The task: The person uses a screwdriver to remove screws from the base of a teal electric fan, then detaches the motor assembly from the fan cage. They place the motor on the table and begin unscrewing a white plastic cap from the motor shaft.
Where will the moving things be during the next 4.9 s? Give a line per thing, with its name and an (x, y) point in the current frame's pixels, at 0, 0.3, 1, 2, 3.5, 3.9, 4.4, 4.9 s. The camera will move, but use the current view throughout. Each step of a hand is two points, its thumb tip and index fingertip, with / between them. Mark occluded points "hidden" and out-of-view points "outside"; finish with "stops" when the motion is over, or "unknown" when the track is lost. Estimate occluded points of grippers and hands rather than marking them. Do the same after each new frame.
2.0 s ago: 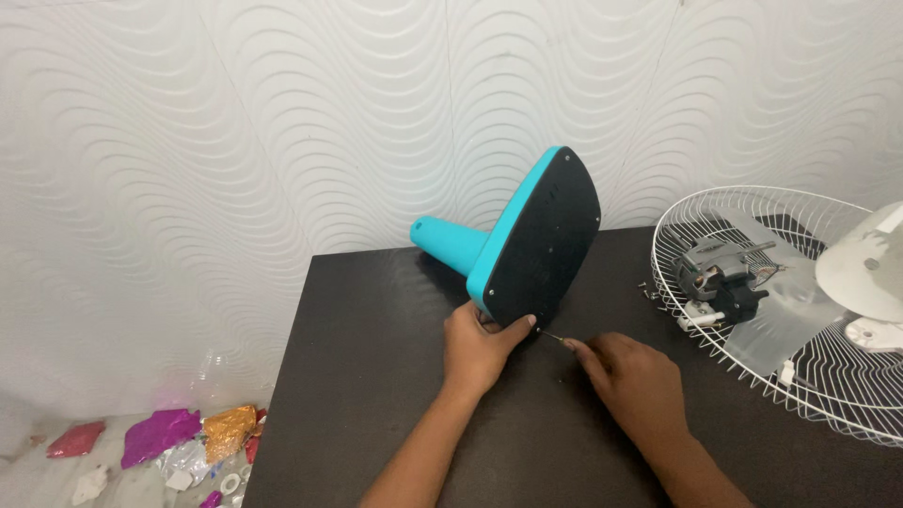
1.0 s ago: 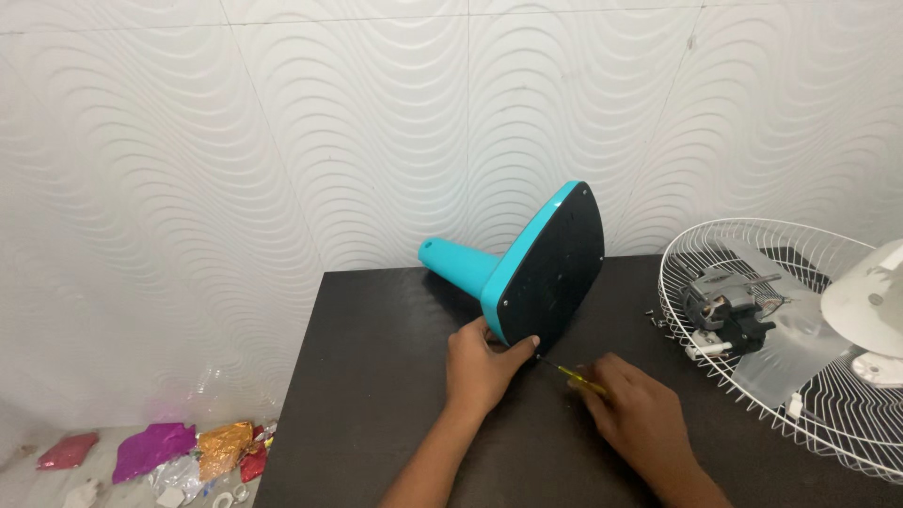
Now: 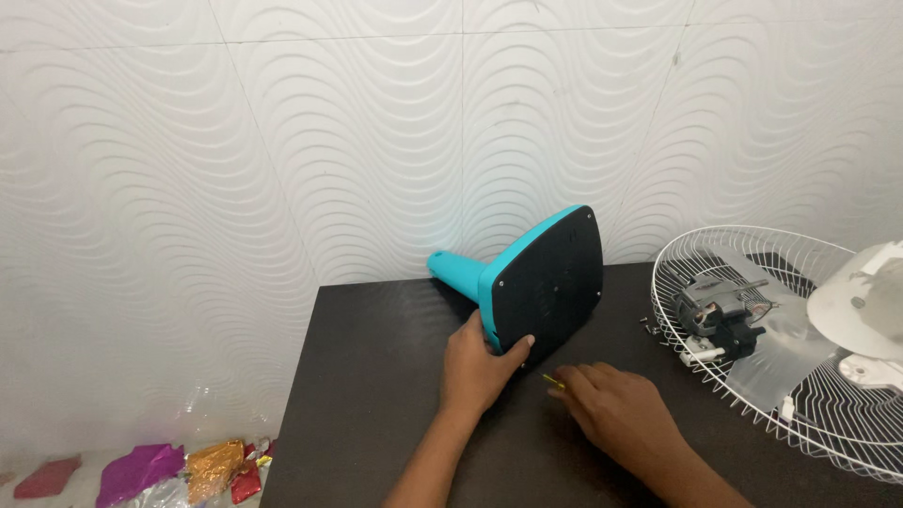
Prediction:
yellow-handled screwdriver: (555, 382) (544, 384) (541, 387) (553, 390) (549, 392) (535, 380) (532, 378) (540, 382)
right hand: (555, 397)/(562, 377) (548, 404)/(552, 387) (545, 406)/(556, 399) (537, 394)/(542, 398) (531, 398)/(536, 378) (548, 406)/(538, 380) (536, 400)/(534, 379) (545, 397)/(542, 374)

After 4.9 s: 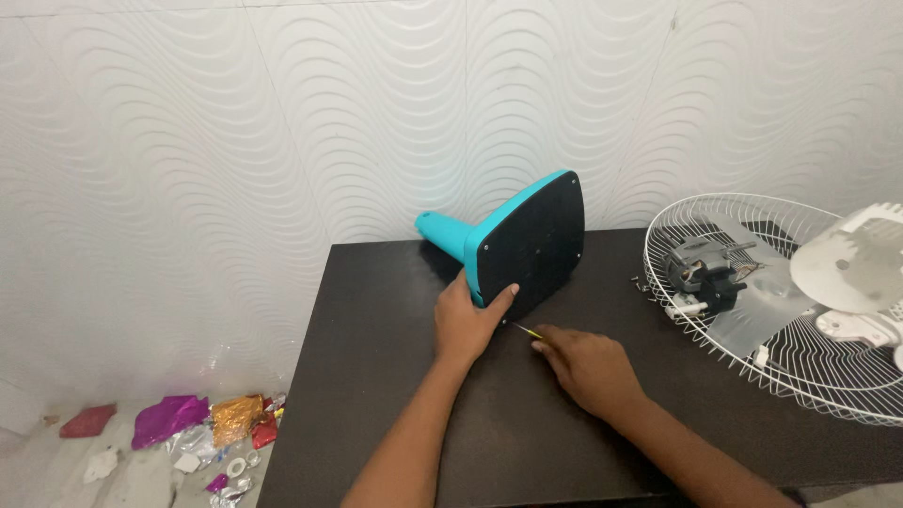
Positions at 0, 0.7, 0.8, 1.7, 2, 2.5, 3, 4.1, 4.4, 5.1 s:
teal fan base: (514, 246) (492, 265) (484, 270) (501, 289) (504, 290) (501, 289) (508, 285) (493, 272) (491, 273) (492, 265)
yellow-handled screwdriver: (533, 334) (613, 282) (613, 280) (596, 313) (592, 316) (569, 330) (692, 312) (745, 299) (738, 300) (787, 283)
grey fan motor with black gearbox: (701, 274) (701, 274) (701, 274) (701, 274) (701, 274) (701, 274) (701, 274) (708, 278) (707, 279) (728, 262)
left hand: (515, 285)/(491, 268) (451, 315)/(440, 282) (431, 313)/(431, 275) (423, 307)/(450, 267) (434, 299)/(462, 264) (416, 303)/(426, 291) (593, 340)/(605, 323) (573, 325)/(575, 301) stops
right hand: (537, 347)/(536, 327) (613, 287)/(606, 292) (611, 284)/(604, 291) (576, 313)/(580, 306) (575, 320)/(577, 295) (562, 332)/(558, 301) (694, 329)/(692, 310) (697, 306)/(747, 276) (704, 308)/(748, 273) (747, 276)/(761, 263)

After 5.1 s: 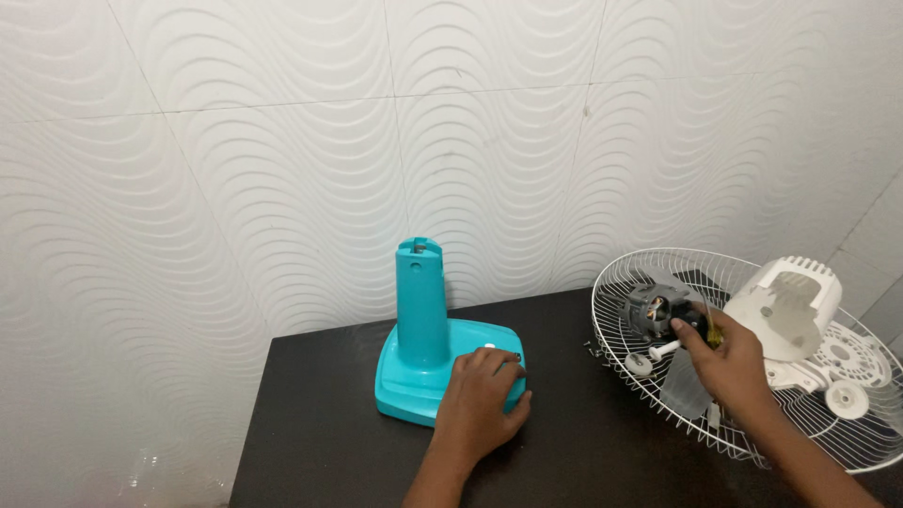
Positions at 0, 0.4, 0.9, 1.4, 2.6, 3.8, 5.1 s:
teal fan base: (436, 353) (410, 350) (396, 350) (388, 348) stops
yellow-handled screwdriver: (713, 330) (714, 347) (616, 407) (594, 406) (608, 403) (606, 409) (600, 414)
grey fan motor with black gearbox: (660, 313) (636, 320) (547, 398) (534, 413) (534, 404) (541, 390) (534, 386)
left hand: (528, 398)/(522, 378) (497, 393)/(497, 370) (483, 357)/(479, 344) (522, 389)/(511, 371) (519, 381)/(504, 361) (530, 419)/(553, 355) (499, 401)/(520, 347)
right hand: (677, 327)/(688, 313) (669, 341)/(669, 317) (581, 406)/(573, 383) (566, 416)/(552, 387) (565, 421)/(579, 364) (567, 404)/(573, 370) (547, 424)/(565, 383)

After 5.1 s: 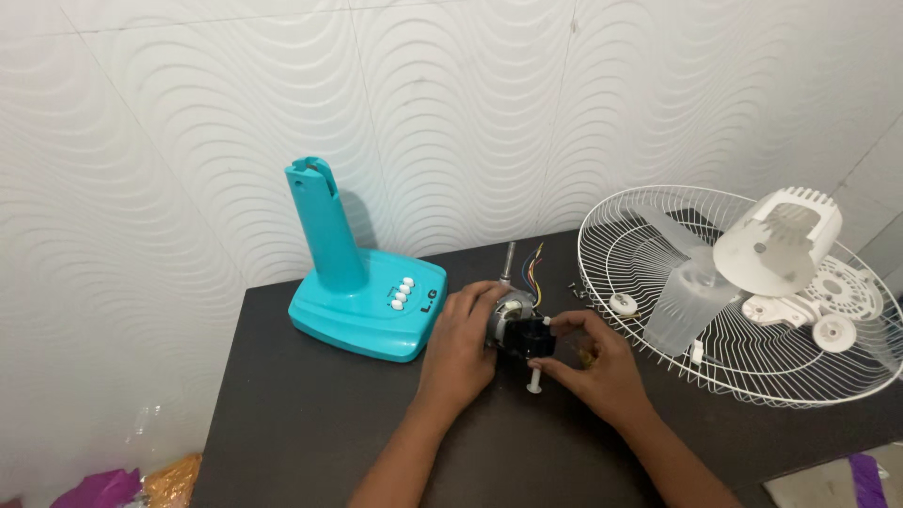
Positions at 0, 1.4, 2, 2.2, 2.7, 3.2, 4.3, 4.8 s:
yellow-handled screwdriver: (587, 353) (647, 292) (643, 337) (620, 368) (598, 371) (593, 348) (605, 345) (636, 385)
small round white plastic cap: (622, 303) (628, 296) (611, 326) (597, 364) (584, 372) (585, 381) (591, 382) (582, 370)
left hand: (485, 344)/(505, 288) (501, 356)/(504, 292) (528, 369)/(505, 288) (527, 367)/(504, 289) (525, 368)/(502, 291) (525, 369)/(502, 292) (506, 378)/(496, 296) (506, 377)/(495, 296)
right hand: (533, 365)/(552, 323) (623, 306)/(635, 284) (608, 345)/(611, 310) (591, 384)/(592, 356) (589, 379)/(586, 364) (576, 362)/(583, 347) (580, 366)/(584, 329) (584, 382)/(583, 356)

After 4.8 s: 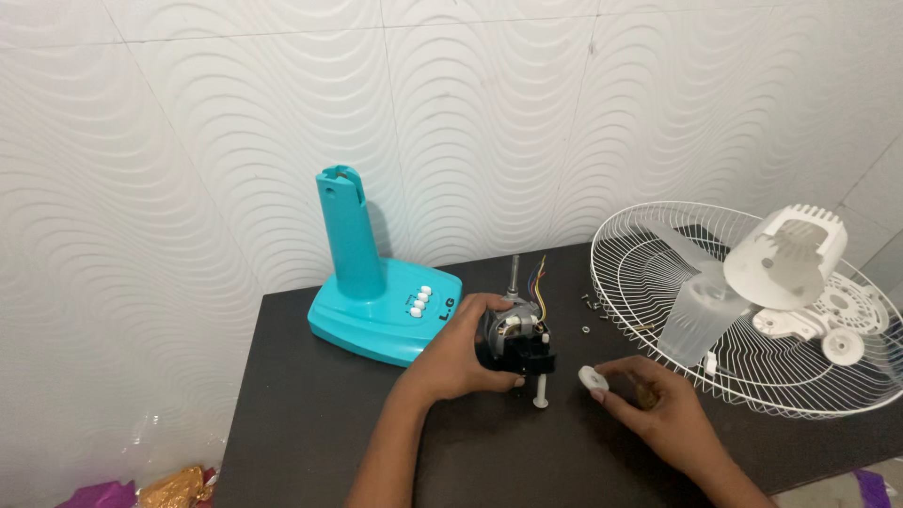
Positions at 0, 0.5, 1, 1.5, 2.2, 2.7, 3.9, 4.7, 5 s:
yellow-handled screwdriver: (645, 395) (671, 385) (677, 386) (675, 384) (680, 385) (684, 384) (656, 403) (626, 404) (629, 407)
grey fan motor with black gearbox: (515, 340) (517, 341) (520, 340) (521, 332) (543, 346) (549, 345) (531, 342) (521, 338) (521, 335)
small round white plastic cap: (593, 380) (603, 367) (607, 365) (606, 363) (612, 359) (616, 359) (601, 372) (600, 383) (601, 382)
left hand: (518, 385)/(508, 305) (522, 390)/(510, 308) (540, 389)/(509, 314) (557, 374)/(507, 286) (571, 387)/(529, 310) (563, 389)/(538, 308) (547, 385)/(515, 308) (543, 364)/(500, 312) (539, 350)/(500, 315)
right hand: (594, 391)/(593, 366) (621, 378)/(606, 367) (625, 377)/(612, 365) (625, 374)/(611, 364) (631, 369)/(616, 356) (636, 370)/(620, 358) (608, 394)/(600, 370) (598, 404)/(605, 382) (602, 398)/(608, 379)

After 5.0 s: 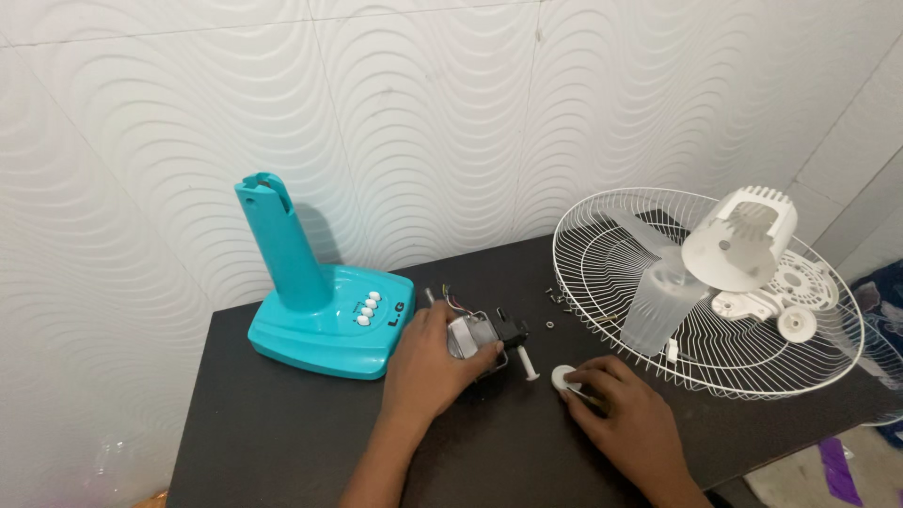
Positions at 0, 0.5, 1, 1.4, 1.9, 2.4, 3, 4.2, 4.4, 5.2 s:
yellow-handled screwdriver: (593, 402) (615, 397) (653, 415) (643, 419) (629, 414) (636, 418) (622, 424) (604, 429) (608, 430) (591, 378)
small round white plastic cap: (564, 378) (575, 368) (603, 361) (585, 367) (577, 361) (584, 367) (585, 367) (555, 402) (555, 402) (565, 383)
left hand: (498, 352)/(458, 318) (509, 334)/(475, 303) (583, 379)/(578, 382) (577, 369)/(589, 371) (574, 363)/(579, 370) (583, 376)/(586, 373) (577, 369)/(581, 370) (506, 359)/(578, 360) (504, 359)/(575, 358) (509, 321)/(496, 323)
right hand: (565, 395)/(571, 375) (575, 391)/(576, 368) (605, 389)/(615, 361) (594, 398)/(598, 365) (584, 389)/(585, 362) (592, 388)/(596, 369) (600, 398)/(595, 373) (560, 424)/(566, 405) (562, 432)/(564, 404) (570, 373)/(578, 366)

